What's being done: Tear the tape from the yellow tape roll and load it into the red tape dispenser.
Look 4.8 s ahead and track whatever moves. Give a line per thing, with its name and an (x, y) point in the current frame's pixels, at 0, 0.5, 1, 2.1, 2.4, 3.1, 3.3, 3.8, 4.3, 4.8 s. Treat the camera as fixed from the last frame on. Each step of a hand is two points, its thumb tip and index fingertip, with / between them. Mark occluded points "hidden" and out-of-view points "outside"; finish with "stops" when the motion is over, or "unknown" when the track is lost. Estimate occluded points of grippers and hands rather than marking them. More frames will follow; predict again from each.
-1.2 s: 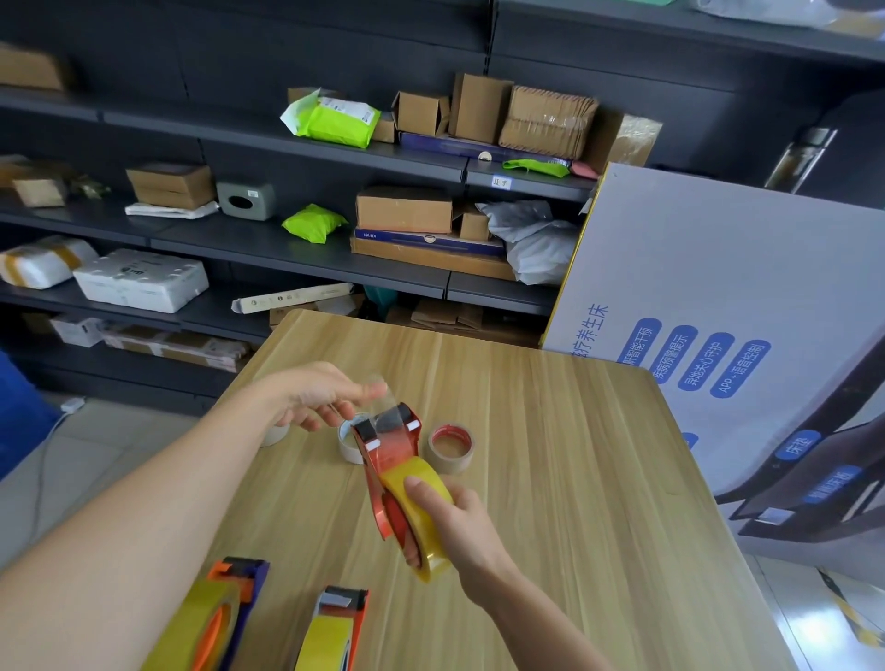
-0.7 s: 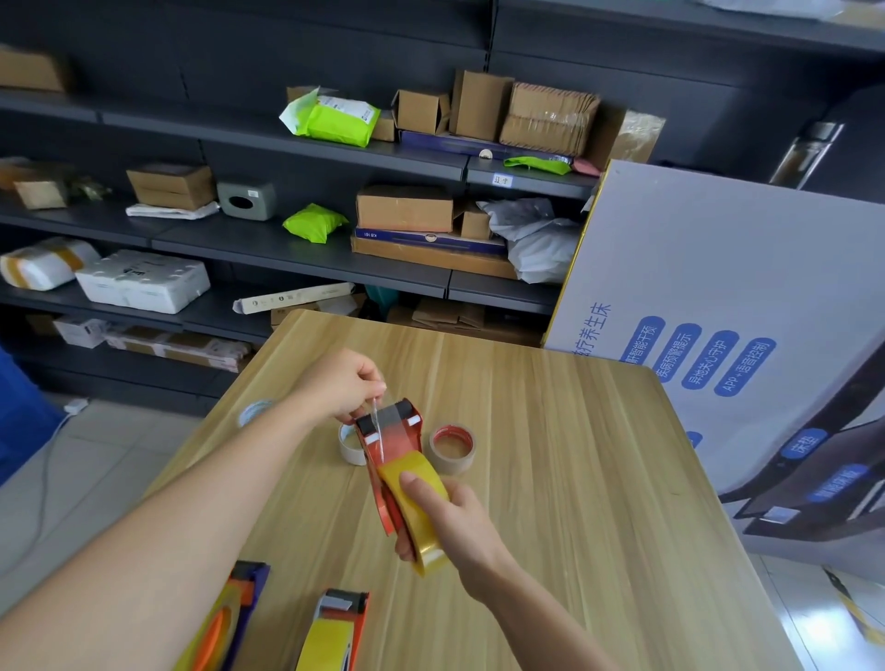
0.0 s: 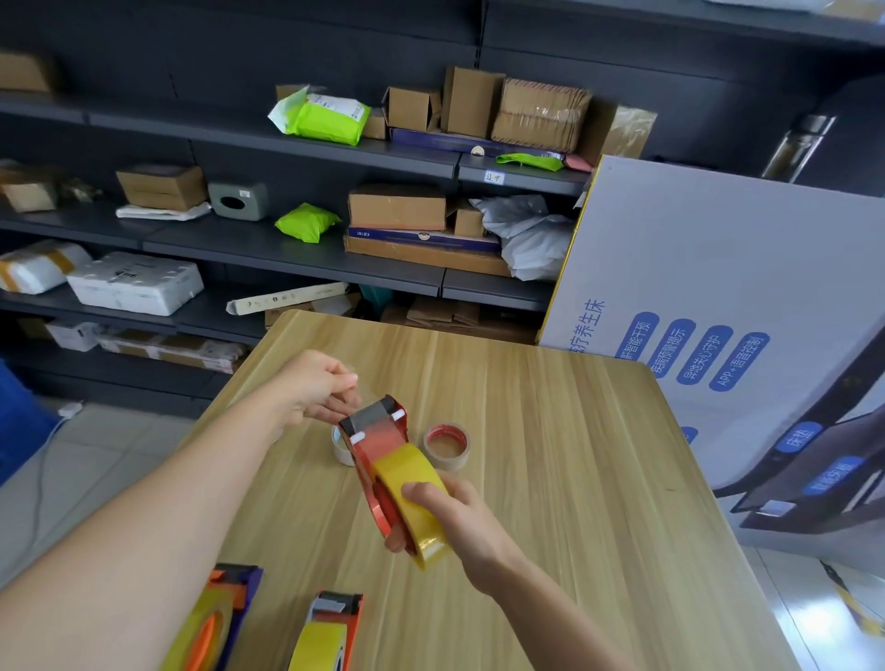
red tape dispenser with yellow tape roll: (396, 484) (388, 488) (385, 489) (422, 444) (429, 430) (442, 424) (456, 428) (487, 505) (497, 664) outside
left hand: (350, 379)/(353, 387) (348, 364)/(351, 375) (320, 345)/(319, 345) (366, 421)/(370, 419) (395, 408)/(408, 415) (395, 394)/(432, 422) (430, 406)/(448, 438) (472, 496)/(470, 511) (468, 638)/outside outside
right hand: (405, 494)/(391, 506) (378, 486)/(383, 516) (386, 517)/(382, 520) (450, 433)/(426, 461) (457, 408)/(432, 432) (458, 390)/(440, 423) (461, 393)/(447, 426) (509, 466)/(481, 488) (511, 612)/(493, 636) outside

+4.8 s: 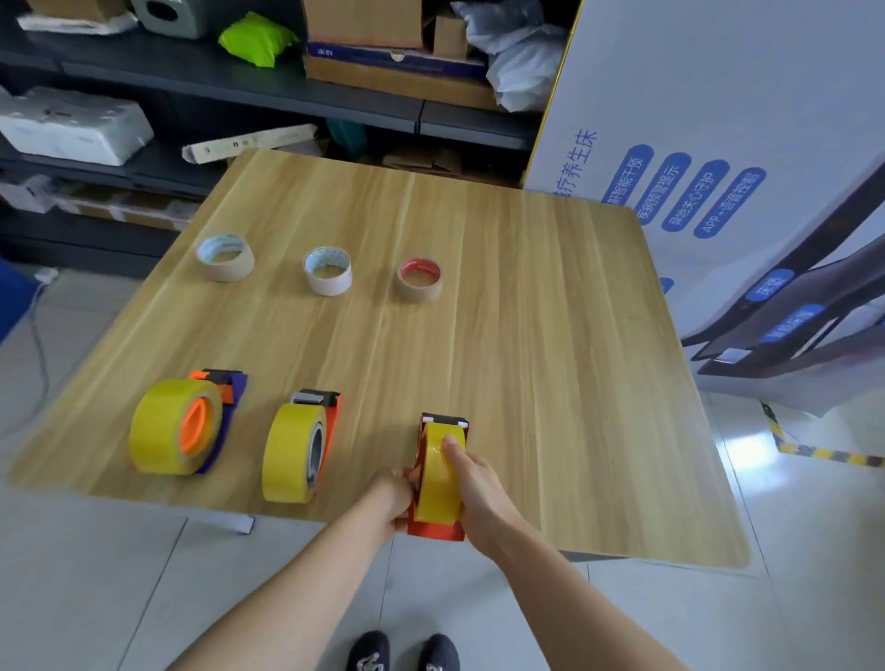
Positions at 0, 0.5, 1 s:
left hand: (414, 467)/(432, 479) (407, 471)/(412, 489) (442, 472)/(438, 474)
right hand: (443, 439)/(420, 466) (440, 451)/(427, 465) (439, 459)/(442, 460)

